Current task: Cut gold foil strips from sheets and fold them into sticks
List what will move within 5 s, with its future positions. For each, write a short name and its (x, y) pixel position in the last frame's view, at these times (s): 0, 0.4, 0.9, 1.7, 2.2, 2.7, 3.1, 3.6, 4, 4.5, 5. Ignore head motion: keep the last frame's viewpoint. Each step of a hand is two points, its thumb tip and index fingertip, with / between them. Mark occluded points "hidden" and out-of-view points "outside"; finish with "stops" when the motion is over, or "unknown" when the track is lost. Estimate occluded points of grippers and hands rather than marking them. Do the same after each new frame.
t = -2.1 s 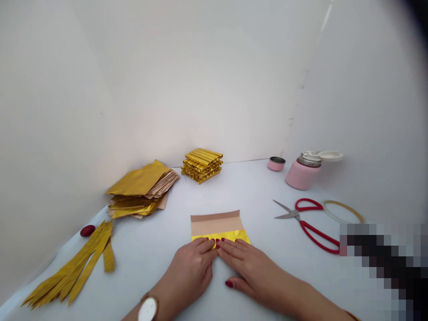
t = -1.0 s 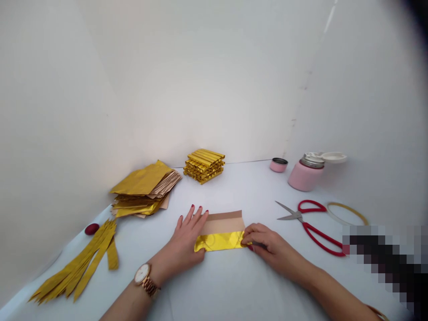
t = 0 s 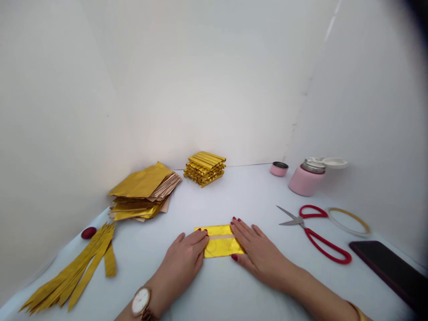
gold foil sheet: (220, 240) (214, 239) (221, 240) (216, 249) (215, 250) (216, 249) (216, 249) (214, 245) (213, 243) stops
left hand: (200, 249)/(213, 240) (241, 270)/(236, 235) (222, 254)/(217, 231) (213, 242)/(220, 226) (218, 240)/(219, 224) (218, 239)/(221, 223) (220, 243)/(220, 231) (221, 290)/(218, 277) (213, 281)/(218, 284) (213, 284)/(220, 285) (216, 277)/(220, 281)
right hand: (233, 254)/(229, 226) (232, 255)/(228, 227) (234, 256)/(230, 230) outside/(208, 267) outside/(208, 268) (230, 314)/(211, 270) (234, 266)/(224, 273) (236, 267)/(232, 276) (233, 278)/(229, 276) (232, 269)/(226, 280) (233, 269)/(229, 279)

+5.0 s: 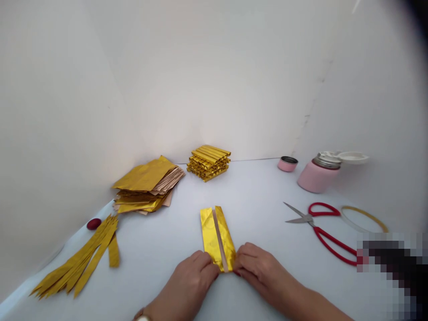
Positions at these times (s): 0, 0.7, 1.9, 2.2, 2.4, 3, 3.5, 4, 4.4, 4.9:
gold foil sheet: (218, 237) (217, 237) (218, 237) (218, 237) (218, 237) (225, 232) (231, 229) (230, 228) (235, 229) (237, 229)
left hand: (218, 273)/(222, 278) (210, 265)/(217, 272) (224, 294)/(229, 273) (211, 290)/(224, 271) (203, 288)/(217, 273) (218, 283)/(217, 261) (230, 280)/(227, 250) (239, 293)/(231, 257) (227, 271)/(230, 252) (229, 269)/(232, 251)
right hand: (236, 266)/(231, 276) (238, 262)/(234, 274) (231, 264)/(234, 268) (234, 262)/(234, 263) (237, 262)/(237, 263) (243, 260)/(241, 266) (241, 256)/(241, 265) (240, 257)/(236, 264) (249, 266)/(240, 271) (250, 268)/(244, 275)

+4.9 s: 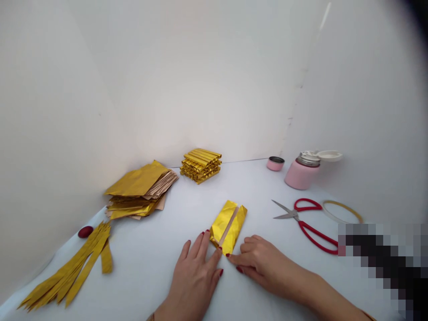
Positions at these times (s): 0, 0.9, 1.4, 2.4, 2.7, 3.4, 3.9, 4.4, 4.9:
gold foil sheet: (227, 227) (227, 227) (228, 227) (227, 227) (227, 227) (226, 233) (230, 249) (221, 266) (223, 268)
left hand: (220, 267)/(223, 249) (216, 262)/(216, 243) (217, 270)/(220, 246) (230, 287)/(226, 253) (230, 290)/(228, 254) (205, 248)/(209, 240) (199, 241)/(212, 235) (211, 252)/(217, 235) (214, 260)/(217, 237)
right hand: (239, 263)/(234, 271) (233, 275)/(225, 268) (236, 267)/(230, 270) (242, 265)/(235, 271) (242, 247)/(234, 252) (236, 262)/(230, 262) (243, 241)/(233, 241) (232, 265)/(226, 273) (228, 255)/(217, 235)

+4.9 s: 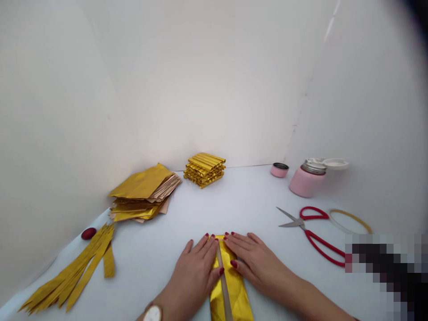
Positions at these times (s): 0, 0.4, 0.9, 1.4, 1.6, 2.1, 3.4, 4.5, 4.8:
gold foil sheet: (227, 276) (227, 277) (224, 263) (224, 263) (225, 263) (223, 259) stops
left hand: (218, 267)/(222, 243) (219, 277)/(220, 242) (222, 272)/(221, 275) (224, 319)/(223, 301) (227, 319)/(224, 300) (220, 296)/(222, 304) (213, 301)/(222, 305) (216, 288)/(223, 301) (215, 286)/(218, 299)
right hand: (233, 263)/(221, 241) (235, 285)/(224, 241) (235, 266)/(233, 273) (244, 299)/(239, 301) (250, 320)/(240, 301) (242, 291)/(236, 301) (244, 294)/(238, 303) (248, 293)/(244, 304) (248, 292)/(248, 305)

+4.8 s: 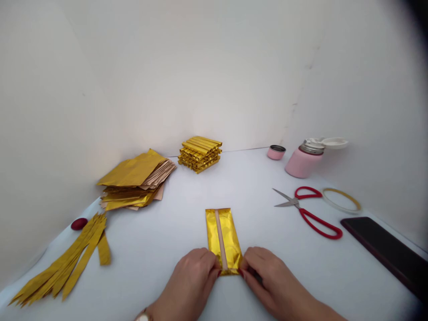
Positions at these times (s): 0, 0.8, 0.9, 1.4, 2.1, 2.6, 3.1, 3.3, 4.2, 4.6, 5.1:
left hand: (213, 266)/(217, 276) (220, 272)/(230, 274) (220, 272)/(231, 273) (221, 275)/(233, 274) (219, 281)/(235, 272) (220, 280)/(234, 273) (222, 286)/(235, 271) (228, 297)/(239, 272) (213, 270)/(225, 261) (211, 268)/(214, 276) (221, 282)/(228, 277)
right hand: (246, 268)/(246, 280) (243, 264)/(238, 275) (243, 265)/(239, 275) (244, 267)/(245, 278) (244, 266)/(247, 276) (244, 267)/(243, 277) (245, 267)/(244, 277) (248, 266)/(245, 277) (244, 267)/(241, 272) stops

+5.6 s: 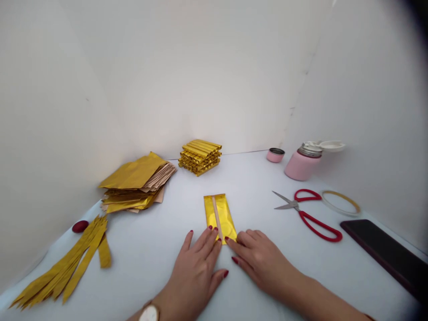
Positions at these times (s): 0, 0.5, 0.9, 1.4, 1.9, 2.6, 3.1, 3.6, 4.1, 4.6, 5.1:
gold foil sheet: (219, 218) (211, 204) (211, 205) (211, 205) (211, 205) (212, 205) (212, 205) (215, 204) (220, 205) (224, 209) (229, 217)
left hand: (226, 268)/(225, 242) (225, 252)/(221, 225) (221, 250)/(215, 228) (218, 246)/(215, 229) (218, 246)/(217, 229) (215, 246)/(223, 233) (216, 244)/(221, 233) (215, 246)/(216, 230) (221, 247)/(219, 226) (216, 243)/(213, 222) (212, 237)/(212, 223)
right hand: (236, 254)/(226, 243) (228, 247)/(218, 227) (234, 235)/(223, 226) (234, 234)/(223, 223) (228, 242)/(220, 221) (225, 247)/(218, 224) (236, 233)/(229, 221) (236, 236)/(228, 227) (232, 247)/(226, 237) (226, 254)/(218, 236) (229, 252)/(224, 232)

